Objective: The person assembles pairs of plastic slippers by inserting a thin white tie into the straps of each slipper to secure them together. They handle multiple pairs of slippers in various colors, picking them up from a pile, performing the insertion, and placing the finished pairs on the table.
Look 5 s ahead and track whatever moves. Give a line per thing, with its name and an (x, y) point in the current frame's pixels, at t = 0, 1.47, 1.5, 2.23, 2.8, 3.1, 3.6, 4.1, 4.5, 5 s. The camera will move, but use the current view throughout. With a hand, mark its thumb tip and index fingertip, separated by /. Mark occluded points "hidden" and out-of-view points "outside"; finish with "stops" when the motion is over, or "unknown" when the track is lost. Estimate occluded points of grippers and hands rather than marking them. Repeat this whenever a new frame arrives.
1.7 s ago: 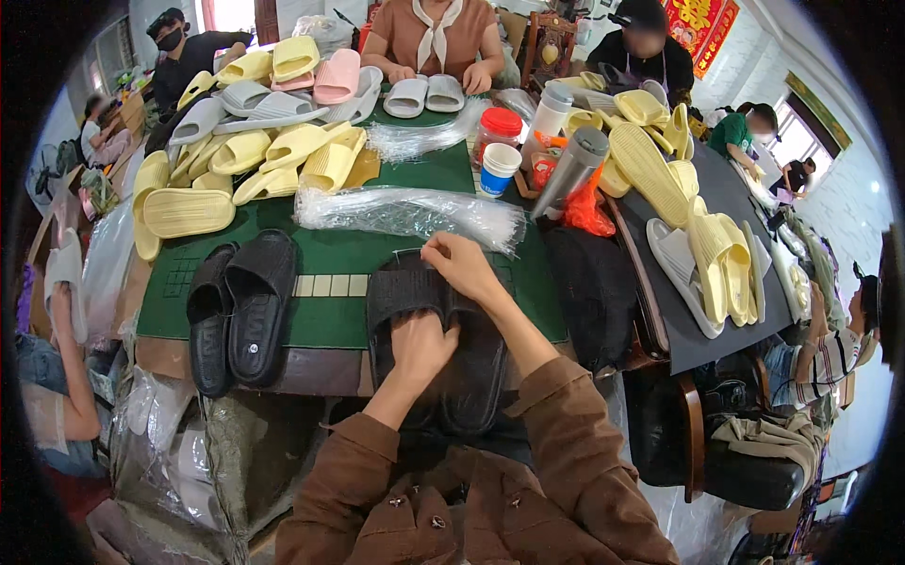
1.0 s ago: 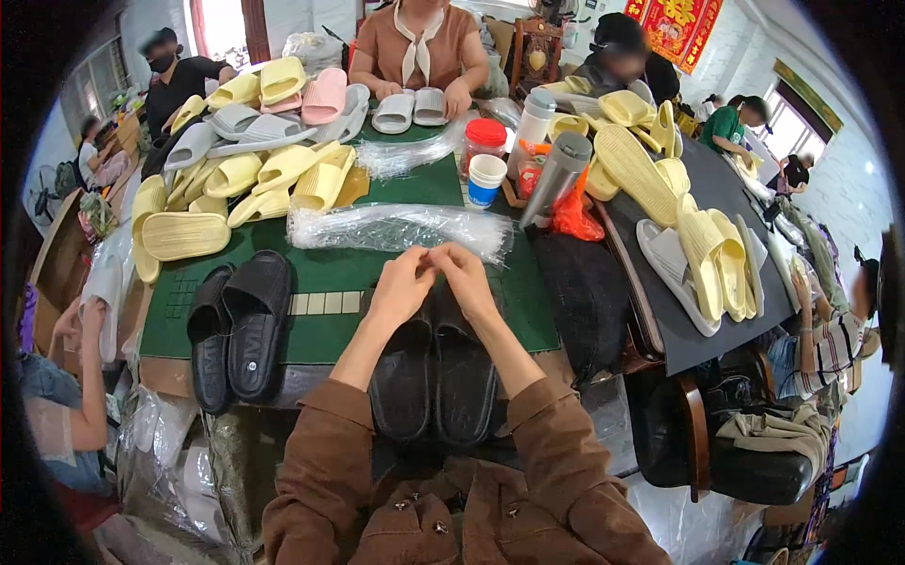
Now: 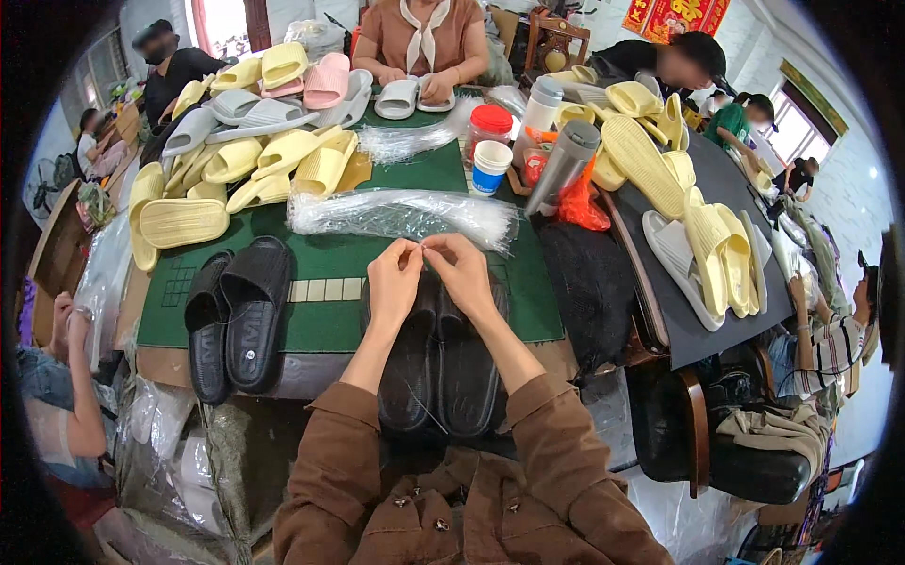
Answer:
black slipper: (404, 350) (404, 350) (404, 350) (404, 350) (404, 350) (404, 350) (404, 350) (397, 327) (397, 336) (272, 318)
black slipper: (468, 353) (468, 353) (468, 353) (468, 353) (468, 353) (468, 353) (468, 353) (476, 347) (472, 345) (335, 321)
yellow slipper: (706, 253) (706, 253) (706, 253) (706, 253) (701, 241) (706, 228) (650, 286) (635, 293) (624, 294) (571, 334)
yellow slipper: (733, 258) (733, 258) (733, 258) (733, 258) (733, 258) (732, 257) (676, 249) (670, 246) (663, 254) (614, 290)
thin white plastic tie: (421, 246) (424, 245) (423, 245) (425, 263) (439, 260) (442, 259) (447, 258) (453, 263) (453, 263) (317, 248)
left hand: (418, 249)/(418, 252) (425, 257)/(422, 257) (425, 257)/(421, 256) (416, 260)/(415, 251) (417, 258)/(418, 256) (417, 258)/(419, 256) (423, 253)/(432, 246) (447, 374)/(449, 339) (460, 373)/(444, 333) (313, 338)/(307, 312)
right hand: (428, 250)/(428, 242) (430, 247)/(428, 240) (429, 248)/(427, 242) (604, 236)/(593, 237) (699, 236)/(702, 246) (694, 246)/(698, 260) (646, 324)/(652, 322) (659, 286)/(681, 248) (648, 267)/(656, 260) (609, 308)/(608, 286)

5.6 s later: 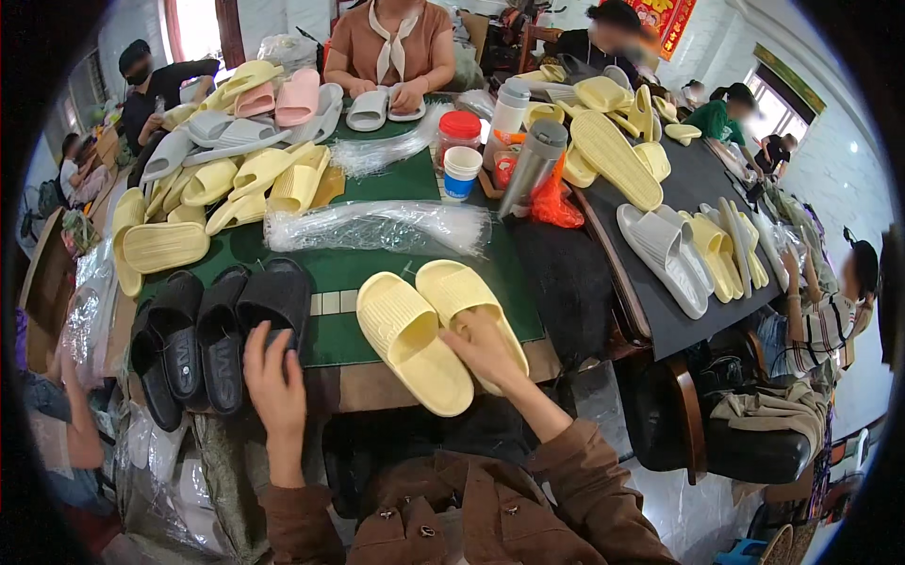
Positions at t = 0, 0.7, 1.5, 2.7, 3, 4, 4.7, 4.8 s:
yellow slipper: (412, 343) (385, 335) (389, 339) (394, 337) (394, 337) (403, 334) stops
yellow slipper: (471, 322) (445, 326) (462, 325) stops
thin white plastic tie: hidden hidden hidden (475, 226) (460, 248) (439, 252) (418, 363) (429, 353)
left hand: (290, 353)/(286, 331) (361, 326)/(351, 290) (372, 327)/(359, 294) (372, 320)/(365, 297) (377, 323)/(364, 297) (398, 342)/(391, 309) (384, 359)/(404, 354) (408, 385)/(428, 387)
right hand: (450, 327)/(460, 327) (422, 328)/(421, 313) (465, 311)/(455, 310) (494, 227)/(485, 226) (478, 253)/(473, 252) (467, 255)/(461, 248) (451, 373)/(440, 379) (451, 360)/(439, 366)

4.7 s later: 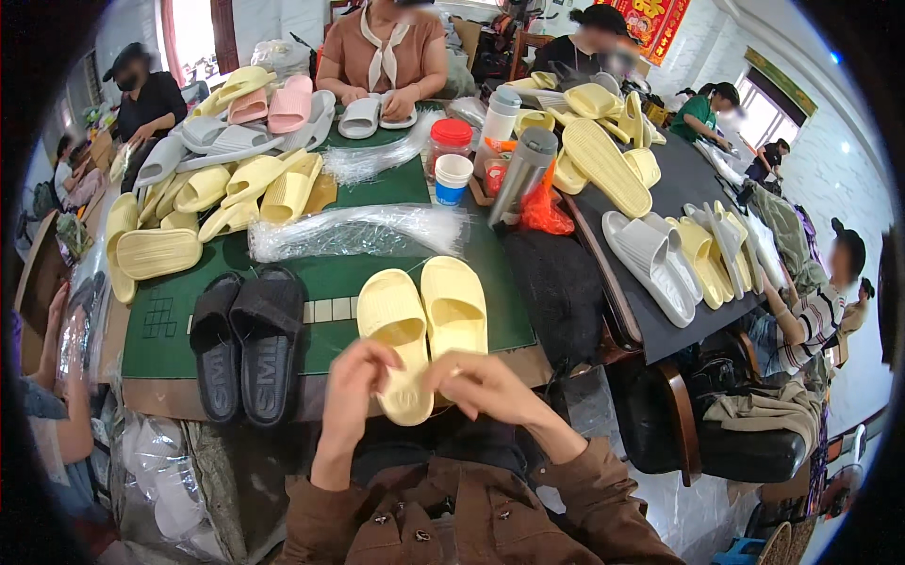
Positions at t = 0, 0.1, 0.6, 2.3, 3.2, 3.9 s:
thin white plastic tie: (410, 370) (421, 360) (434, 379) (446, 339) (435, 328) (424, 298)
left hand: (376, 366)/(396, 362) (400, 392)/(420, 394) (436, 441)/(454, 446) (449, 343)/(415, 328) (451, 355)/(418, 330) (435, 340)/(419, 336)
right hand: (442, 380)/(431, 386) (442, 367)/(430, 373) (455, 344)/(436, 346) (460, 319)/(453, 306) (438, 312)/(437, 298) (433, 330)/(435, 315)

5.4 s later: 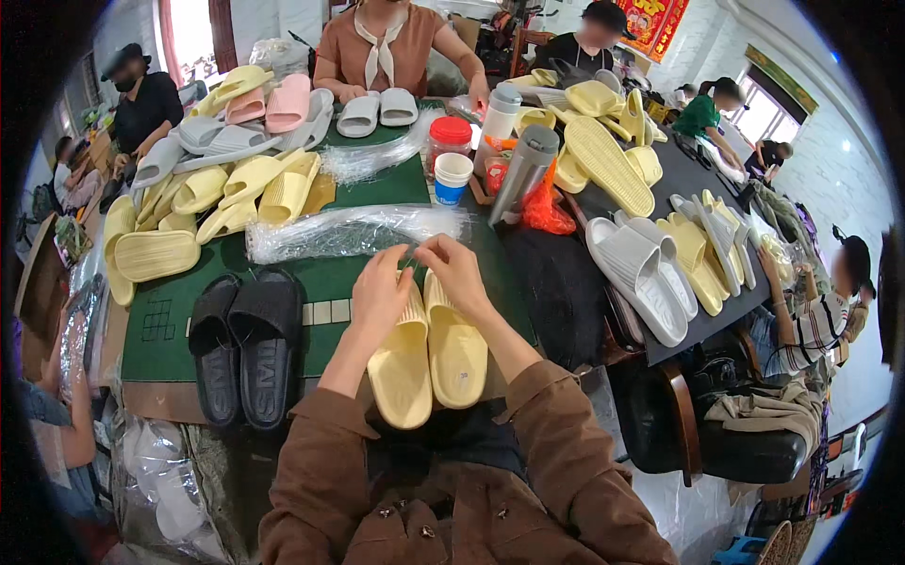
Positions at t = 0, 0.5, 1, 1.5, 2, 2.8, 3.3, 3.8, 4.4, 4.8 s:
light grey slipper: (667, 267) (667, 267) (667, 267) (667, 267) (667, 267) (667, 267) (667, 267) (667, 267) (667, 267) (654, 249)
thin white plastic tie: (412, 254) (422, 259) (418, 260) (420, 261) (421, 262) (421, 264) (416, 260) (430, 256) (433, 275) (446, 279)
left hand: (409, 266)/(410, 253) (422, 267)/(415, 249) (411, 264)/(409, 263) (412, 266)/(410, 266) (414, 267)/(412, 267) (416, 268)/(413, 270) (414, 268)/(411, 267) (410, 269)/(411, 264) (424, 278)/(421, 274) (459, 322)/(458, 295)
right hand: (423, 250)/(426, 252) (429, 251)/(428, 254) (428, 253)/(428, 242) (426, 258)/(422, 254) (428, 256)/(424, 253) (426, 255)/(422, 252) (422, 259)/(413, 250) (432, 249)/(423, 244) (598, 241)/(585, 242) (656, 256)/(670, 240)

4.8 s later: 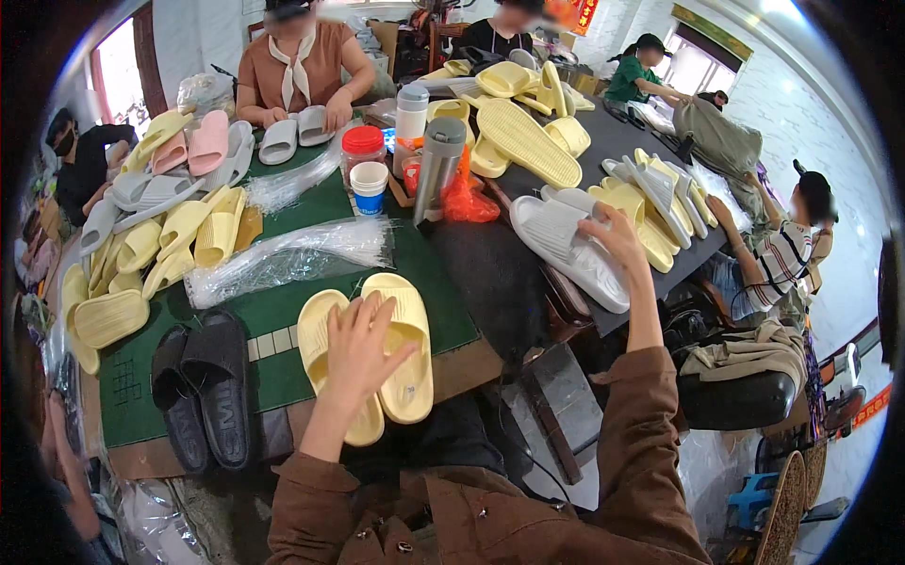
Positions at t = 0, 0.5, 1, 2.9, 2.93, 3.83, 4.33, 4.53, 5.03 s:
yellow slipper: (337, 364) (236, 375) (167, 398) stops
yellow slipper: (399, 347) (287, 359) (202, 377) stops
light grey slipper: (568, 250) (568, 249) (508, 330) (330, 351) stops
light grey slipper: (583, 216) (597, 224) (529, 270) (387, 329) stops
thin white plastic tie: (353, 294) hidden hidden (171, 323) stops
thin white plastic tie: hidden hidden hidden (442, 316) (441, 323) (379, 364) (373, 356) (378, 362) (386, 350)
left hand: (393, 330)/(385, 304) (254, 347)/(257, 318) (178, 375)/(171, 339) (348, 388)/(346, 349) (333, 386)/(330, 344) (382, 381)/(387, 370) (368, 384)/(372, 362) (378, 387)/(385, 373) (350, 389)/(352, 368)
right hand: (587, 222)/(600, 204) (586, 235)/(595, 220) (535, 293)/(538, 280) (447, 310)/(438, 296) (452, 310)/(445, 299) (382, 347)/(372, 351) (378, 339)/(372, 343) (375, 340)/(368, 342) (404, 336)/(395, 328)

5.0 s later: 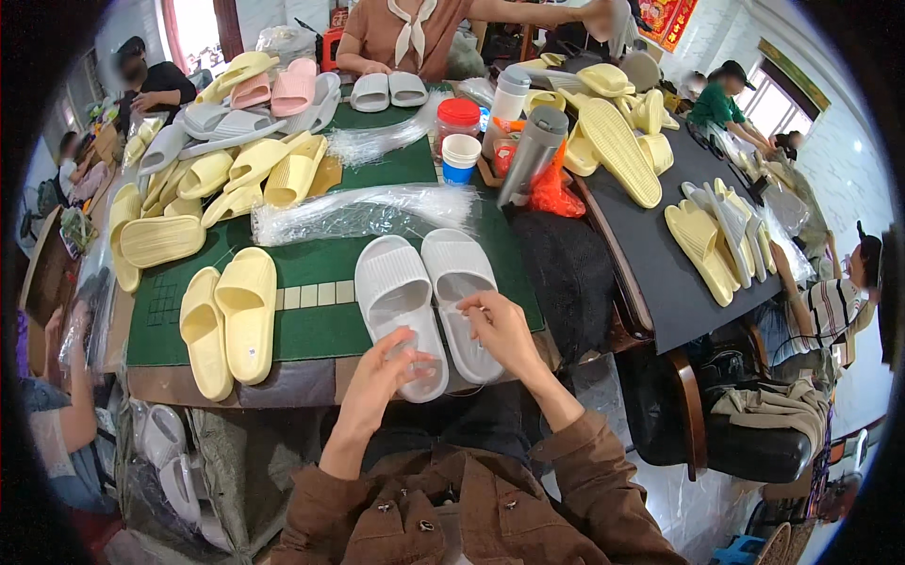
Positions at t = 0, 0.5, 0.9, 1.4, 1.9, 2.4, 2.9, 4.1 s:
light grey slipper: (400, 314) (398, 311) (396, 313) (397, 314) (397, 319) (401, 319) (399, 327) (405, 340)
light grey slipper: (464, 302) (465, 303) (460, 311) (458, 310) (467, 332) stops
thin white plastic tie: (450, 322) (435, 305) (433, 302) (431, 303) (411, 245) (407, 236) (422, 252) (417, 237)
left hand: (407, 353)/(411, 333) (439, 330)/(400, 286) (448, 319)/(418, 284) (439, 302)/(415, 285) (441, 310)/(421, 304) (444, 310)/(423, 300) (448, 320)/(419, 307) (405, 243)/(405, 245)
right hand: (471, 312)/(463, 303) (442, 281)/(446, 287) (439, 282)/(438, 295) (445, 304)/(442, 295) (419, 243)/(431, 230) (413, 232)/(407, 238) (425, 233)/(419, 250) (432, 240)/(425, 226)

